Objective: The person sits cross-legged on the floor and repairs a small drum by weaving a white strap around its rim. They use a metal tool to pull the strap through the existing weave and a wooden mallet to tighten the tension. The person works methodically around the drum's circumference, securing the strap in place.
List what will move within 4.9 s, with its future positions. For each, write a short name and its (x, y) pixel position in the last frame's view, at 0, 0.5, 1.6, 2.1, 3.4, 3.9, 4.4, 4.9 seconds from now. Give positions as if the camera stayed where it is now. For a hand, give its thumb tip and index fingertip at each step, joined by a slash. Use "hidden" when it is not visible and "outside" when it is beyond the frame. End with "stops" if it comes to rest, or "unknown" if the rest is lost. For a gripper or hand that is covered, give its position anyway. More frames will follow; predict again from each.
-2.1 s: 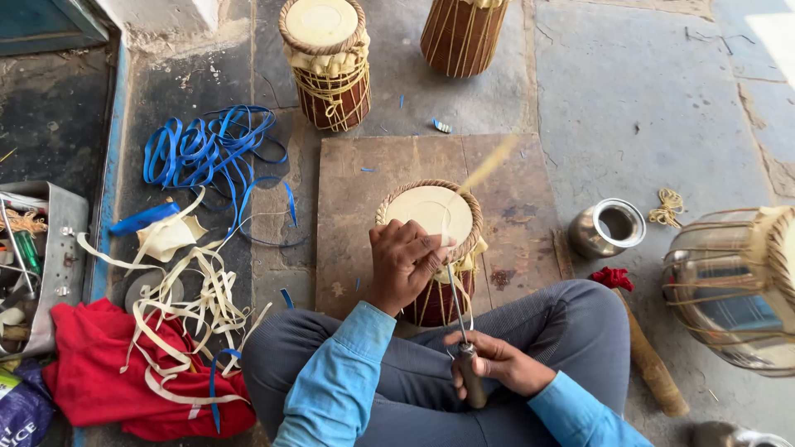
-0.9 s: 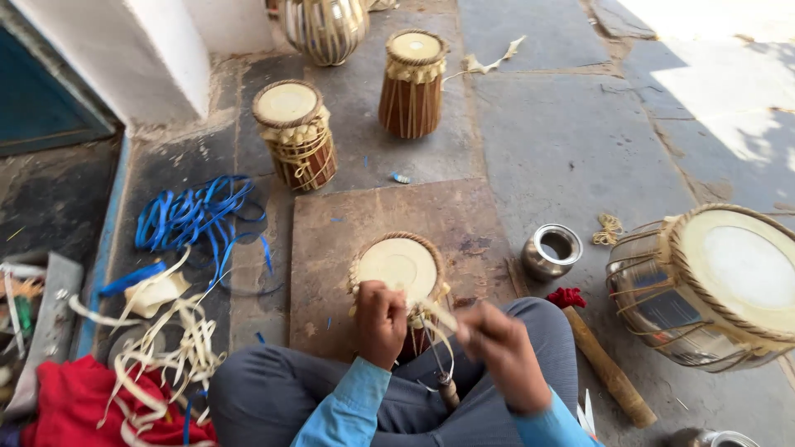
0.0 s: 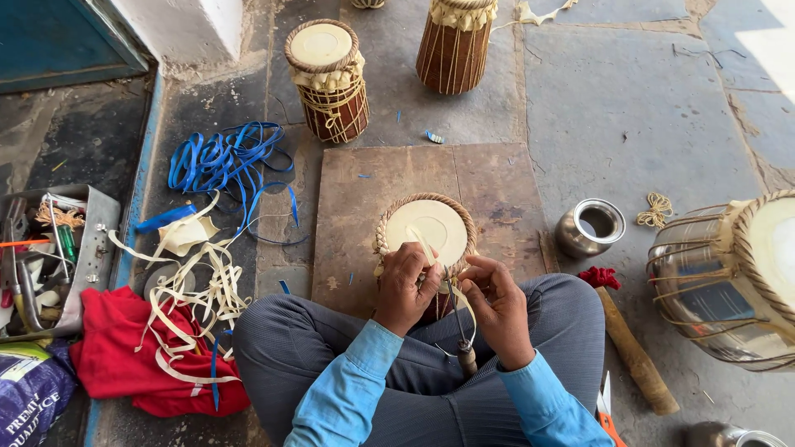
small wooden drum with braided rim: (426, 242) (424, 242) (426, 238) (417, 223) (430, 249) (429, 247) (426, 249) (427, 254)
metal awl with wooden handle: (465, 348) (465, 348) (465, 348) (470, 324) (438, 384) stops
white lacing strap: (435, 263) (432, 263) (439, 259) (425, 205) (464, 316) (455, 327) (449, 328) (454, 349)
left hand: (440, 266)/(431, 266) (441, 264)/(432, 265) (447, 272)/(439, 267) (431, 220)/(429, 210) (446, 294)/(450, 281) (447, 305)/(445, 288) stops
right hand: (463, 284)/(470, 259) (455, 274)/(453, 260) (452, 273)/(457, 271) (447, 312)/(445, 288) (489, 328)/(486, 327) (454, 312)/(461, 314) (450, 317)/(462, 304) (445, 322)/(453, 320)

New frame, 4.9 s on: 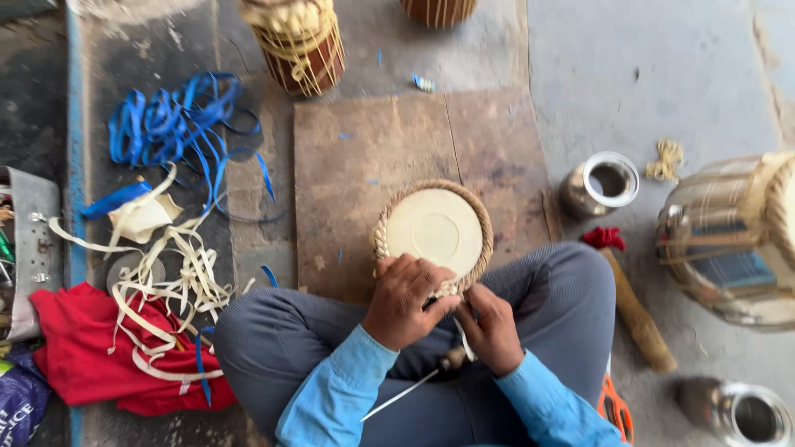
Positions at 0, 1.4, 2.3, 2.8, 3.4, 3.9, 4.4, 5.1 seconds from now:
metal awl with wooden handle: (445, 365) (662, 225) (613, 185) (501, 144) (438, 143) (433, 170) (448, 209) (472, 208)
left hand: (458, 298)/(454, 272) (448, 283)/(444, 281) (440, 257)/(443, 235) (440, 252)/(445, 230) (437, 243)/(441, 219) (434, 241)/(438, 221) (434, 242)/(439, 233) (443, 256)/(444, 256)
right hand: (452, 304)/(461, 301) (672, 232)/(689, 220) (650, 142)/(668, 134) (520, 103)/(517, 105) (449, 104)/(446, 122) (408, 74)/(397, 90) (466, 151)/(442, 157) (510, 161)/(437, 198)

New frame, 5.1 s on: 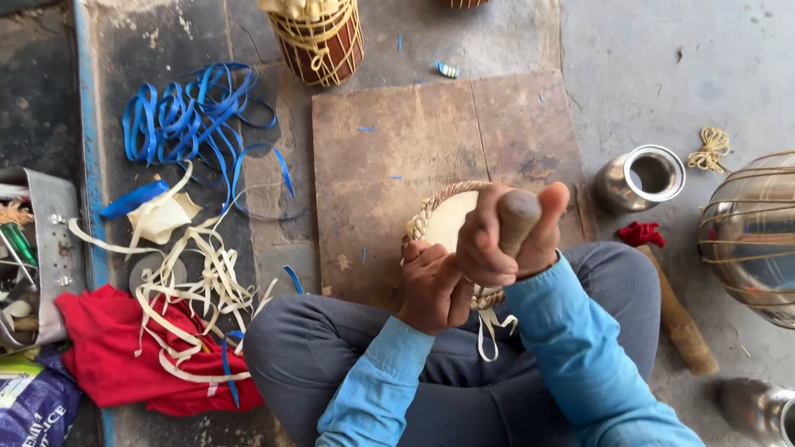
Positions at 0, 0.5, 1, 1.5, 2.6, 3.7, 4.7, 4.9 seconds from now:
small wooden drum with braided rim: (457, 236) (465, 260) (465, 260) (465, 260) (465, 260) (467, 250) (451, 238) (451, 238)
metal awl with wooden handle: (512, 230) (467, 245) (467, 245) (467, 245) (467, 245) (519, 359) (535, 392) (535, 392)
white lacing strap: (491, 329) (491, 329) (463, 331) (446, 337) (440, 356) (460, 321) (436, 345) (435, 328)
left hand: (471, 268)/(472, 268) (455, 290)/(454, 282) (470, 321)/(464, 328) (446, 324)/(452, 330) (405, 280)/(402, 275) (428, 217)/(426, 214) (437, 296)/(442, 291) (436, 297)/(442, 293)
right hand: (557, 178)/(474, 220) (506, 253)/(516, 239) (449, 391)/(450, 387) (459, 376)/(464, 377) (523, 275)/(533, 244) (540, 392)/(496, 356) (439, 403)/(445, 394) (466, 391)/(467, 379)

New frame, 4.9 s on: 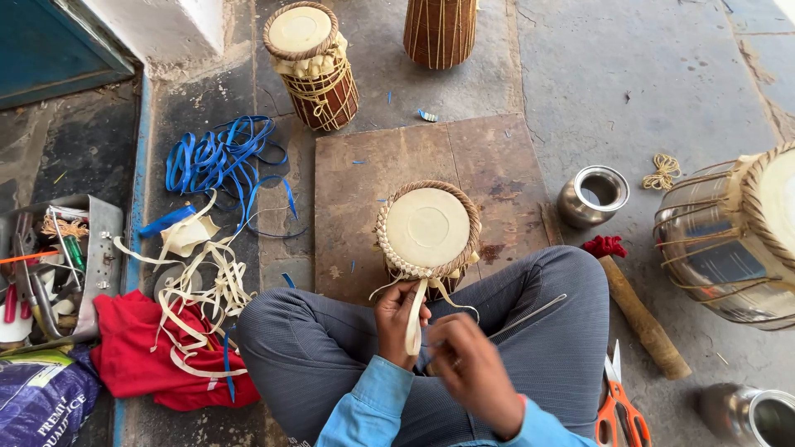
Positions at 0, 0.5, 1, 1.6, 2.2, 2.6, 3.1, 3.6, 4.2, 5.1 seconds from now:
small wooden drum with braided rim: (429, 236) (429, 236) (432, 225) (438, 218) (434, 230) stops
metal awl with wooden handle: (487, 338) (481, 321) (495, 162) (383, 171) (415, 193) (415, 193) (415, 193) (415, 193) (415, 193) (516, 294)
white lacing strap: (415, 318) (417, 324) (445, 284) (445, 284) (432, 327) (428, 321) (429, 319) (429, 316) (434, 310) (437, 296)
left hand: (415, 289)/(421, 286) (399, 300)/(403, 301) (422, 234)/(422, 228) (420, 236)/(420, 226) (407, 315)/(407, 315) (424, 293)/(422, 293) (427, 293)/(425, 296) (440, 291)/(434, 294) (439, 288)/(412, 279) (434, 279)/(443, 258)
right hand: (432, 358)/(432, 345) (492, 336)/(473, 306) (511, 126)/(575, 71) (380, 187)/(370, 150) (471, 287)/(467, 293) (474, 314)/(471, 318) (472, 316)/(469, 320) (469, 318)/(467, 320) (475, 287)/(471, 290) (518, 322)/(475, 287)

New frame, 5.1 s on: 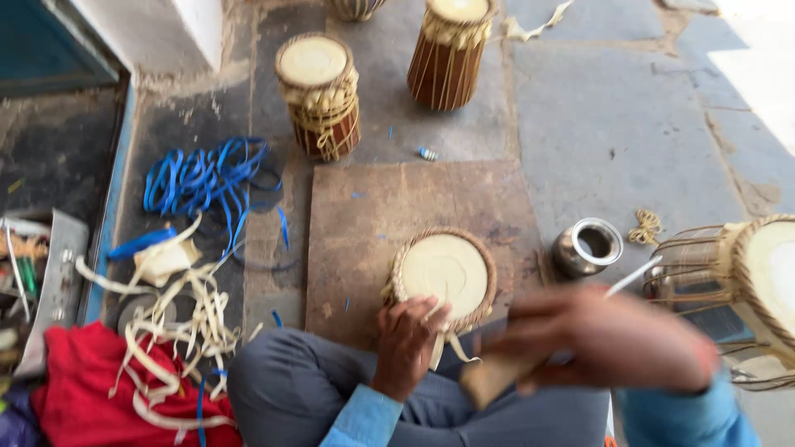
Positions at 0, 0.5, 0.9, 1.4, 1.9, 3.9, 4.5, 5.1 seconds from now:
small wooden drum with braided rim: (441, 281) (440, 280) (442, 284) (445, 273) (445, 258) (439, 260) (443, 258) (449, 275)
metal awl with wooden handle: (528, 354) (475, 400) (475, 400) (475, 400) (475, 400) (611, 241) (511, 218) (430, 207)
white lacing strap: (440, 345) (435, 339) (468, 293) (458, 284) (509, 212) (445, 225) (434, 234) (454, 355)
left hand: (436, 327)/(448, 307) (430, 324)/(433, 303) (428, 323)/(437, 311) (419, 288)/(408, 265) (425, 243)/(422, 218) (452, 279)/(437, 283) (449, 270)/(437, 275) (444, 262)/(439, 266)
right hand: (538, 389)/(493, 347) (453, 334)/(459, 313) (514, 250)/(512, 251) (438, 323)/(441, 300) (456, 255)/(455, 250) (642, 182)/(616, 197) (531, 163)/(516, 187) (420, 153)/(410, 167)

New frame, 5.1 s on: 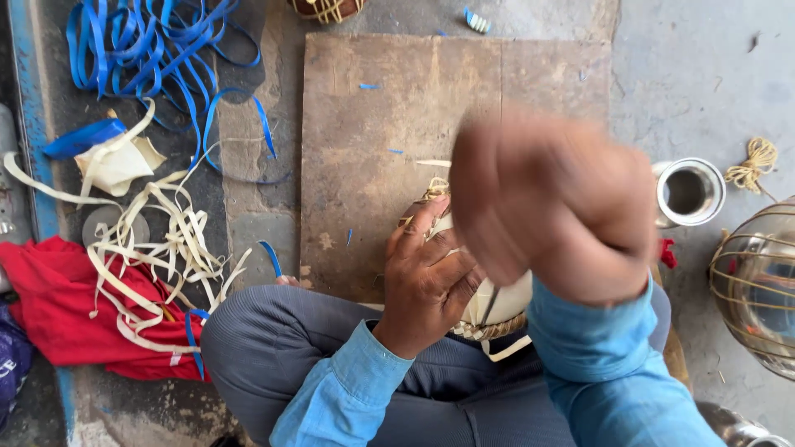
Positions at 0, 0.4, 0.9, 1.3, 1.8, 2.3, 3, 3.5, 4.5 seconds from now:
small wooden drum with braided rim: (494, 292) (487, 289) (504, 249) (487, 289) (479, 285) (479, 308) (478, 285) stops
metal awl with wooden handle: (499, 283) (469, 297) (454, 325) (526, 329) (498, 320) stops
white lacing strap: (435, 164) (435, 164) (435, 164) (435, 164) (435, 164) (457, 409) (451, 382) (448, 396) (452, 371)
left hand: (490, 267)/(479, 261) (478, 267)/(481, 246) (482, 264)/(468, 241) (478, 263)/(468, 242) (467, 257)/(450, 256) (450, 262)/(438, 253) (434, 339)/(452, 346) (455, 358)/(458, 341) (445, 321)/(443, 315)
right hand: (498, 153)/(469, 186) (454, 226)/(453, 251) (423, 375)/(404, 370) (541, 256)/(525, 222) (523, 347)/(528, 334) (445, 368)/(440, 365) (467, 361)/(462, 359) (470, 374)/(475, 366) (468, 357)/(471, 346)

